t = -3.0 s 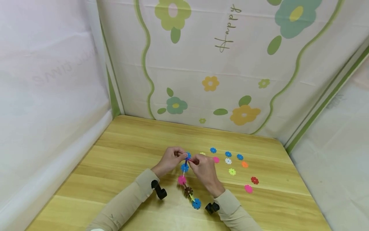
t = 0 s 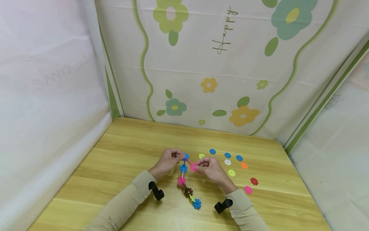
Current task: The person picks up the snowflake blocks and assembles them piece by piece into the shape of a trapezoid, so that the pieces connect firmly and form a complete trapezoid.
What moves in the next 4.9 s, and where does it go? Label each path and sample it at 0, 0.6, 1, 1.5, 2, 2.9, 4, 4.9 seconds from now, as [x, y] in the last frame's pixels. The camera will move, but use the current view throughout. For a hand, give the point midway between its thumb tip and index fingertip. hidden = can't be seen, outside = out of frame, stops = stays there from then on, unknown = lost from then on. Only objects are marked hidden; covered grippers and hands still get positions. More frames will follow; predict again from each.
multicolored snowflake block chain: [182, 182] [182, 181] [183, 181] [183, 182] [187, 184] [191, 184] stops
pink snowflake block: [194, 167] [193, 166] [194, 167] [194, 168] [193, 167] [190, 167] [187, 166] [188, 165]
left hand: [184, 157] [184, 156] [185, 157] [185, 158] [184, 159] [189, 166] stops
right hand: [195, 168] [194, 167] [195, 168] [195, 168] [194, 167] [190, 167] [206, 155] [202, 163]

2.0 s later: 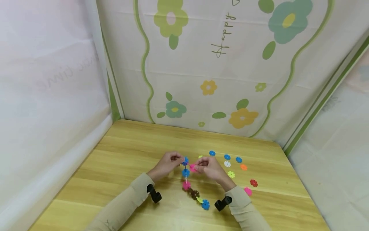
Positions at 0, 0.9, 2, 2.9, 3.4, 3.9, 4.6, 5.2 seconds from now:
pink snowflake block: [193, 168] [190, 168] [186, 167] [187, 166] [187, 167] [188, 168] [187, 167] [185, 165]
yellow snowflake block: [201, 157] hidden [201, 157] [201, 164] [197, 166] [194, 168] [193, 168] [192, 166]
left hand: [184, 160] [189, 167] [185, 167] [186, 166] [186, 166] [187, 167] [186, 167] [193, 170]
right hand: [194, 168] [189, 168] [205, 157] [202, 164] [198, 165] [195, 166] stops

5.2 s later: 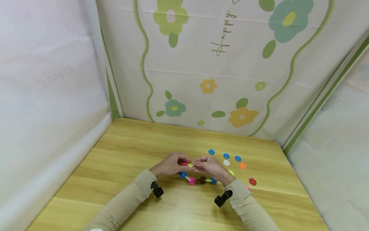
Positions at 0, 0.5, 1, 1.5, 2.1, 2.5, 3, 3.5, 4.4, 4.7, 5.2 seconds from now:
blue snowflake block: [212, 152] [212, 152] [212, 153] [208, 157] [197, 162] stops
blue snowflake block: [226, 156] [226, 156] [226, 156] [226, 156] [226, 156] [226, 156] [226, 156] [226, 155] [216, 153] [208, 157] [203, 159]
right hand: [193, 164] [211, 151] [212, 155] [209, 156] [197, 162] [195, 163] [207, 154] [228, 155] [217, 153] [210, 156] [204, 159]

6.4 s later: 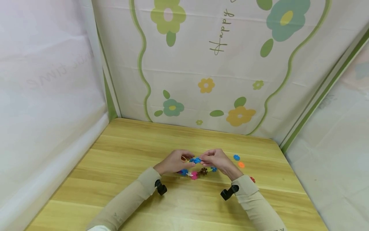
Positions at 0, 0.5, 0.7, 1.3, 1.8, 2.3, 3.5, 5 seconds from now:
blue snowflake block: [197, 160] [198, 157] [196, 154] [194, 153] stops
yellow snowflake block: [229, 172] [229, 172] [229, 172] [229, 172] [215, 153] [199, 149] [194, 150] [197, 150]
white snowflake block: [225, 162] [225, 162] [225, 162] [225, 162] [225, 162] [225, 162] [225, 162] [204, 145]
right hand: [200, 158] [211, 155] [224, 161] [231, 175] [218, 155] [202, 150] [223, 155] [205, 145]

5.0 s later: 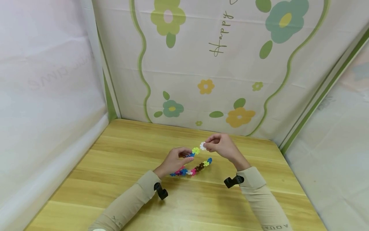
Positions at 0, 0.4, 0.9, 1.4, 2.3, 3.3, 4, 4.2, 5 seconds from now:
blue snowflake block: hidden hidden hidden hidden [236, 159] [215, 146] [206, 144] stops
right hand: [205, 145] [202, 146] [201, 148] [201, 149] [238, 158] [216, 146] [207, 144] stops

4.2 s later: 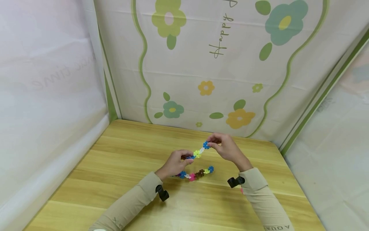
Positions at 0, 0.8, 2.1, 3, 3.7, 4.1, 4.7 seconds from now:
pink snowflake block: hidden hidden [179, 172] [182, 176] [183, 180] stops
blue snowflake block: [193, 157] [192, 157] hidden [191, 161] [187, 162] [186, 163] [183, 163]
yellow snowflake block: [197, 154] [197, 155] [196, 157] [194, 156] [188, 157] [187, 157] [184, 157]
white snowflake block: [202, 150] [201, 151] [200, 153] [196, 151] [189, 151] [188, 152] [185, 152]
blue snowflake block: [206, 145] [206, 147] [203, 149] [198, 146] [190, 146] [188, 147] [185, 146]
orange snowflake block: [240, 167] [240, 167] [240, 167] [240, 167] [239, 165] [218, 157] [195, 152]
left hand: [194, 160] [194, 161] [194, 156] [197, 148] [189, 148] [187, 149] [184, 149]
right hand: [207, 145] [207, 146] [202, 148] [232, 158] [240, 168] [219, 159] [195, 154]

